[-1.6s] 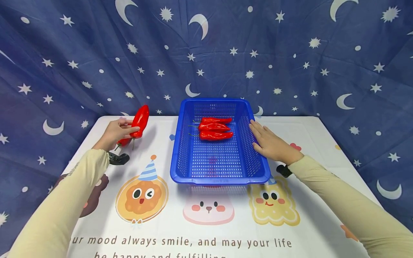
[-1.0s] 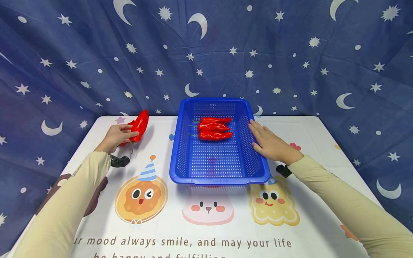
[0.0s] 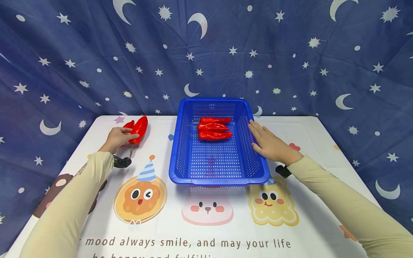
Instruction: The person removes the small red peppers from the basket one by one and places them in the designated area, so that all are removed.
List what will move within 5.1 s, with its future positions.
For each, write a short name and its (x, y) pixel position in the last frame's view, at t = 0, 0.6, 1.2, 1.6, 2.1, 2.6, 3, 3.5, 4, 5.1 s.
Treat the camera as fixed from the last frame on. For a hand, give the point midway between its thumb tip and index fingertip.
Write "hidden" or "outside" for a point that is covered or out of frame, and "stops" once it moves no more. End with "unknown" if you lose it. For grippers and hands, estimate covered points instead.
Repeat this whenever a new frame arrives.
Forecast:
left hand: (133, 133) (134, 135) (135, 136) (136, 137) (133, 137) (133, 136) (132, 137) (128, 138) (123, 137) (143, 122)

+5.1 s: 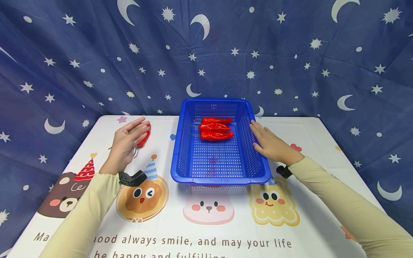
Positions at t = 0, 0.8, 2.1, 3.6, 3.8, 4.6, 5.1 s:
left hand: (146, 122) (174, 112) (202, 115) (209, 127) (209, 128) (208, 135) (210, 140)

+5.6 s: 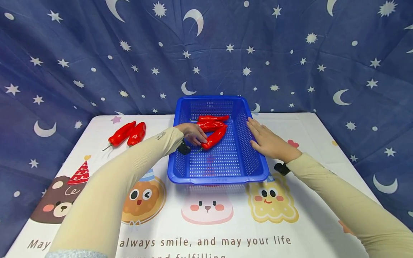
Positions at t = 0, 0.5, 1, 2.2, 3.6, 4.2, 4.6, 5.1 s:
red pepper: (215, 138) (216, 139) (216, 141) (218, 149) (222, 143) (223, 130) (222, 123) (216, 116)
left hand: (206, 140) (208, 144) (207, 145) (208, 150) (211, 146) (214, 136) (213, 129) (208, 123)

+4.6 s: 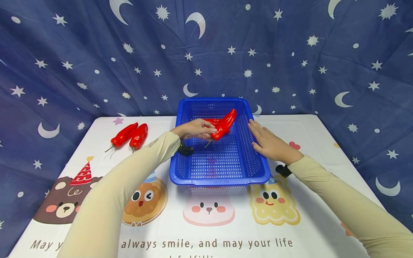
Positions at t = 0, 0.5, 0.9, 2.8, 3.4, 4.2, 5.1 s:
red pepper: (224, 125) (218, 117) (210, 112) (155, 120) (151, 128) (153, 133) (154, 135)
left hand: (215, 130) (209, 124) (202, 120) (150, 127) (146, 135) (148, 140) (148, 141)

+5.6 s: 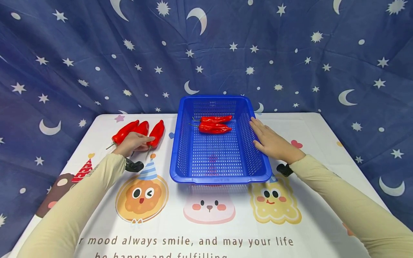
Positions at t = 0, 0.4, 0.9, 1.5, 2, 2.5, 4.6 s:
left hand: (150, 140) (151, 141) (152, 142) (151, 142) (147, 139) (141, 133) (174, 116)

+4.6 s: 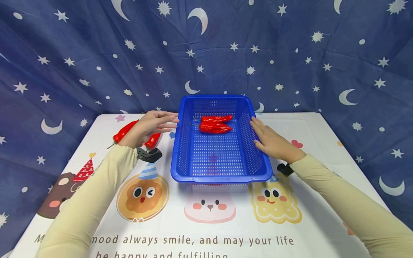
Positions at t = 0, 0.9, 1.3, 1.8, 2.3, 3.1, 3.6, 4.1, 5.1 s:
left hand: (175, 116) (194, 112) (201, 113) (205, 113) (208, 114) (209, 115) (208, 115) (209, 119) (210, 129)

